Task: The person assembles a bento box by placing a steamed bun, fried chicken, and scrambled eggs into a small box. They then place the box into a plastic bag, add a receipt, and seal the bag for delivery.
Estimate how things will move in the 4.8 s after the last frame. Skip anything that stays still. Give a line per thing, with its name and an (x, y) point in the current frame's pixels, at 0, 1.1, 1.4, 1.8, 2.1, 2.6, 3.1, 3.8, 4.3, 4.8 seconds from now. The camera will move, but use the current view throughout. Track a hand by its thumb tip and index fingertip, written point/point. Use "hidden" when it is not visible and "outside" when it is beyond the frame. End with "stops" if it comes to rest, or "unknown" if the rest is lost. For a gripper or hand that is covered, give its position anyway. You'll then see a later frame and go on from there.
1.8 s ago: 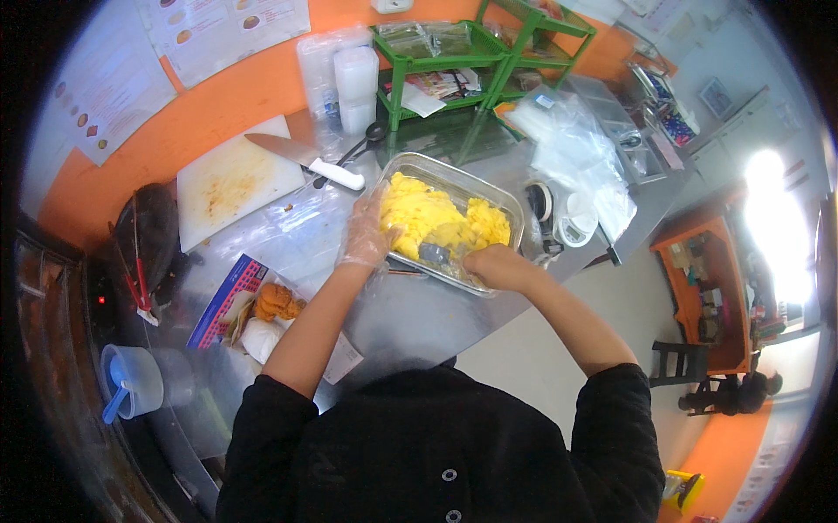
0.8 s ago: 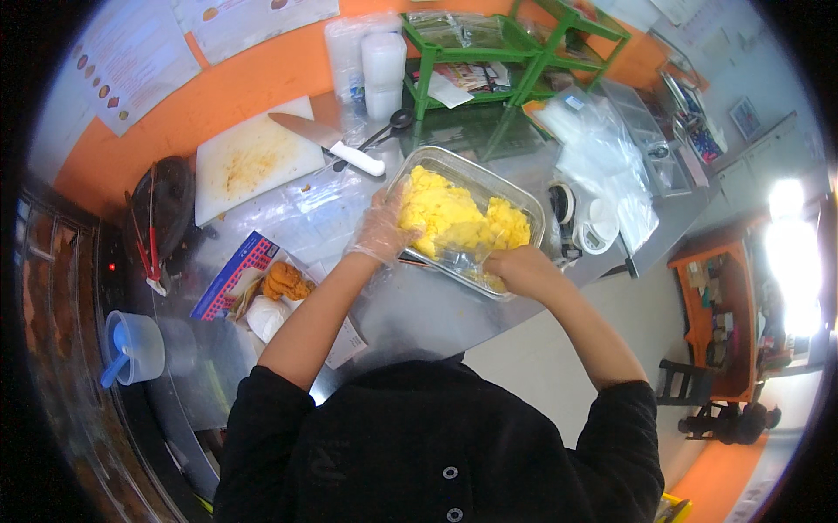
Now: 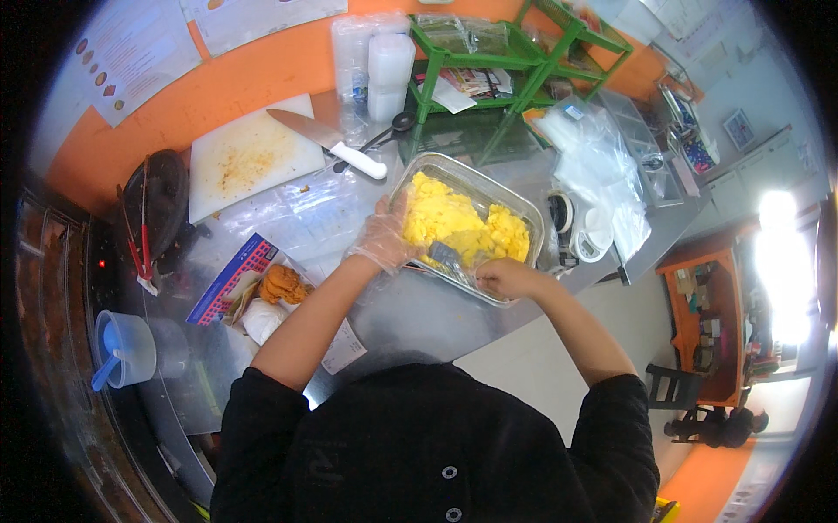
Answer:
gray measuring scoop: (446, 256) (495, 281) (491, 289) (453, 264) (451, 254) (449, 256) (495, 283) (500, 263) (284, 315) (280, 327)
portion of scrambled egg: hidden hidden (489, 290) (449, 262) (436, 261) (446, 256) (495, 283) (487, 262) (262, 322) (252, 346)
left hand: (420, 250)/(403, 187) (417, 242)/(402, 190) (415, 238)/(402, 189) (416, 239)/(404, 190) (415, 252)/(399, 192) (417, 242)/(402, 186) (408, 234)/(387, 183) (271, 364)/(261, 349) (267, 364)/(249, 341) (254, 349)/(252, 342)
right hand: (481, 284)/(483, 283) (531, 291)/(518, 289) (516, 278)/(510, 280) (484, 287)/(474, 281) (475, 290)/(465, 278) (484, 273)/(470, 271) (528, 304)/(513, 301) (539, 289)/(523, 285) (307, 347)/(297, 329) (315, 355)/(286, 340)

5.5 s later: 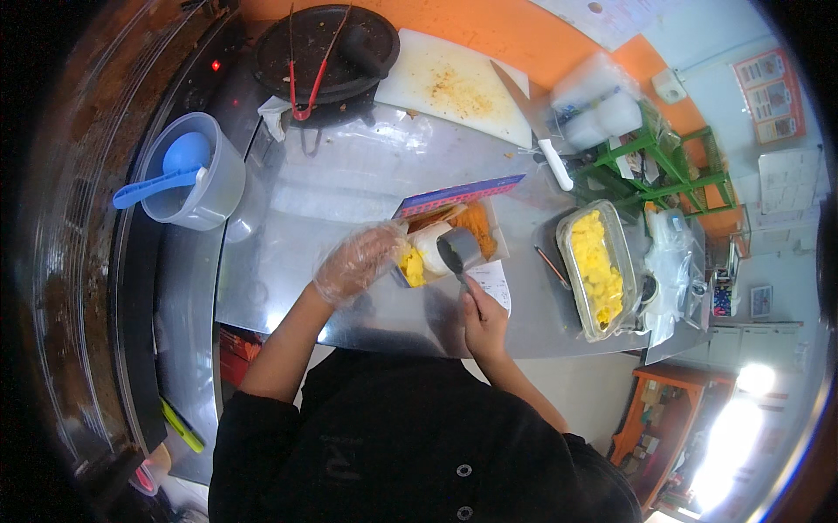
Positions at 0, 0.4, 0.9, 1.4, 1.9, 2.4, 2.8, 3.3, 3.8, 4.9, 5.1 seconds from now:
gray measuring scoop: (457, 251) (440, 253) (632, 309) (597, 312) stops
thin brown pen: (551, 267) (551, 267) (551, 267) (551, 267) (551, 267) (551, 267) (551, 267) (551, 267) (551, 267) (544, 305) (543, 312)
left hand: (394, 258)/(402, 241) (390, 259)/(396, 243) (395, 297)/(401, 277) (355, 336)/(379, 267) (388, 455)/(437, 380) (249, 419)/(276, 374) (185, 361)/(198, 325) (191, 330)/(173, 306) (176, 263)/(160, 264) (463, 324)/(484, 307) (459, 332)/(479, 318)
right hand: (467, 297)/(465, 275) (456, 297)/(451, 275) (624, 338)/(624, 327) (612, 321)/(628, 299) (473, 344)/(443, 335) (284, 274)/(280, 295) (246, 373)/(222, 354) (182, 302)/(170, 285) (469, 346)/(462, 337) (554, 280)/(545, 279) (524, 280)/(507, 285)

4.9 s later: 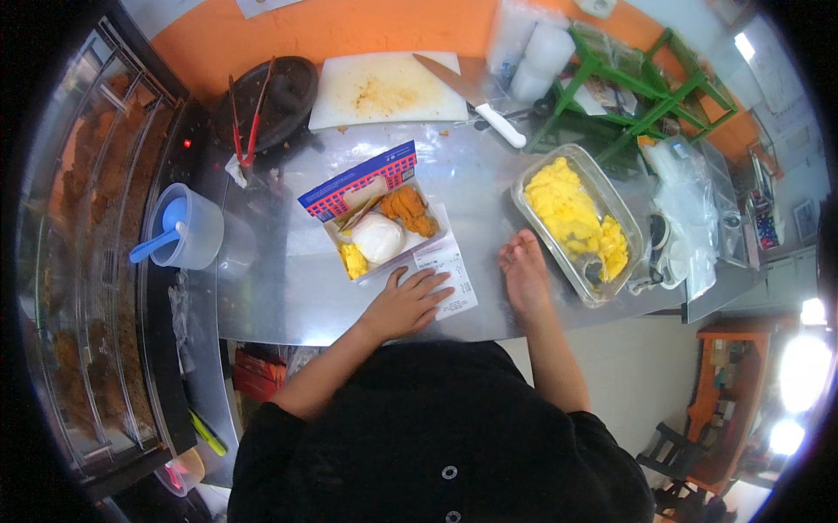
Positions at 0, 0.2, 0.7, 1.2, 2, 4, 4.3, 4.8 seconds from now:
thin brown pen: (516, 274) (515, 282) (487, 272) (486, 272) (491, 274) (487, 295) stops
left hand: (433, 311)/(450, 289) (430, 320)/(448, 302) stops
right hand: (521, 244)/(512, 246) (482, 251)/(469, 262) (445, 260)/(456, 269) (451, 256)/(463, 270) (460, 257)/(469, 270) (472, 271)/(472, 283) (476, 267)/(474, 282) (469, 268)/(472, 282)

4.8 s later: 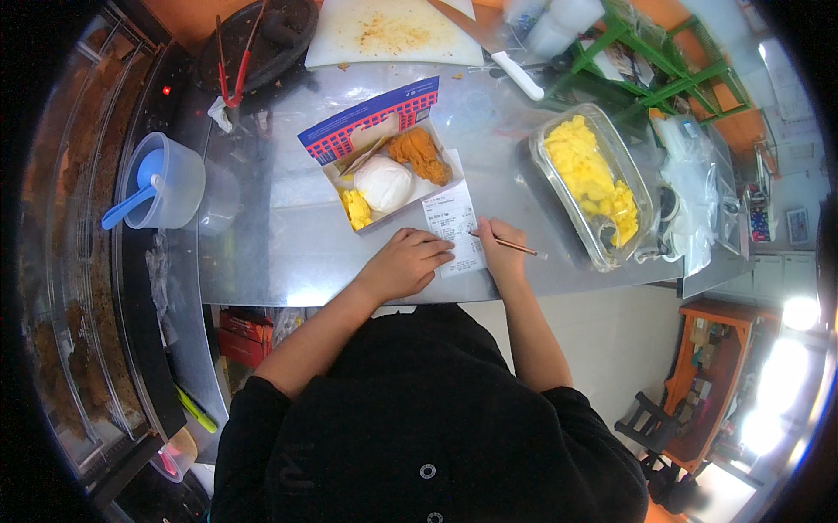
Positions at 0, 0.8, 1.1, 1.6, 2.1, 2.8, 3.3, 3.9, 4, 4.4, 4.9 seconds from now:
printed cardboard takeout box: (380, 161) (380, 161) (380, 161) (380, 161) (380, 161) (384, 161) (381, 155) (383, 156) (382, 153) (384, 153) (395, 178)
thin brown pen: (512, 246) (510, 246) (518, 258) (505, 277) (523, 198) stops
left hand: (429, 271)/(450, 257) (428, 272)/(452, 256) (429, 270)/(449, 255) (428, 268)/(444, 256) (327, 236)/(321, 213) (360, 140)/(326, 135) (348, 129)/(326, 133) (323, 162)/(295, 120) (315, 160)/(293, 113) (330, 150)/(304, 104) (344, 239)/(360, 205)
right hand: (479, 221)/(480, 236) (479, 220)/(482, 234) (482, 232)/(488, 247) (472, 252)/(481, 261) (536, 226)/(537, 197) (416, 151)/(463, 90) (397, 114)/(437, 56) (449, 126)/(456, 66) (439, 127)/(440, 66) (438, 112)/(433, 70) (476, 185)/(448, 156)

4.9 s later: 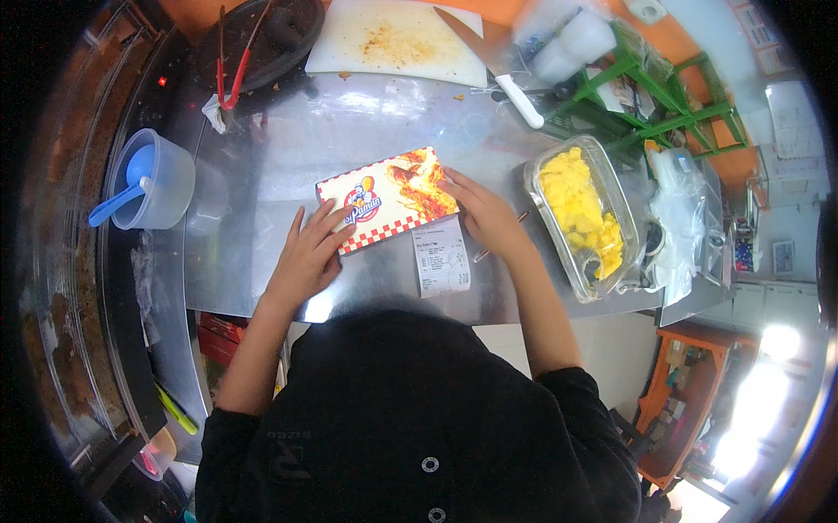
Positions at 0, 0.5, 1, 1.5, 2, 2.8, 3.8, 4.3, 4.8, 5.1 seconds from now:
printed cardboard takeout box: (388, 200) (390, 190) (373, 185) (363, 187) (369, 190) (398, 194) (322, 237) (301, 244) (377, 214) (369, 215)
paper receipt: (443, 258) (443, 258) (443, 258) (443, 258) (443, 258) (443, 258) (436, 208) (409, 252) (415, 274) (415, 274)
left hand: (332, 257)/(351, 227) (354, 220)/(330, 190) (334, 216)/(312, 191) (325, 218)/(301, 197) (330, 206)/(318, 193) (344, 200)/(366, 201) (264, 270)/(299, 265) (253, 271)/(277, 263) (329, 237)/(288, 216) (336, 241)/(332, 221)
right hand: (468, 212)/(443, 182) (444, 205)/(443, 172) (662, 285)/(665, 281) (655, 276)/(646, 270) (629, 296)/(630, 295) (421, 210)/(421, 222) (461, 191)/(484, 165) (427, 253)/(422, 235) (443, 306)/(452, 295) (474, 389)/(465, 379)

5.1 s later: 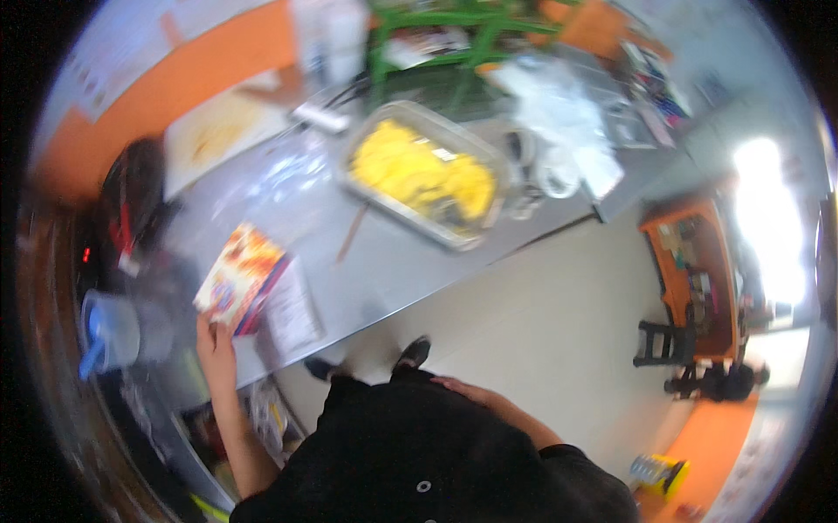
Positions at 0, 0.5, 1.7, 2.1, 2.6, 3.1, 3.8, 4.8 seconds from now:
clear plastic bag: hidden hidden (567, 123) (564, 120) (638, 83) (649, 138) (643, 124) (639, 151)
left hand: (223, 311)/(218, 298) (543, 194)/(550, 187) (571, 145)/(570, 128) (565, 143)/(565, 131) (637, 70)/(641, 61) (677, 119)/(679, 119) (645, 91)/(643, 87) (615, 132)/(613, 131)
right hand: (445, 384)/(436, 378) (509, 381)/(500, 381) (640, 210)/(630, 202) (637, 196)/(626, 190) (631, 187)/(620, 181) (618, 155)/(599, 147) (648, 159)/(640, 153) (662, 164)/(658, 164)

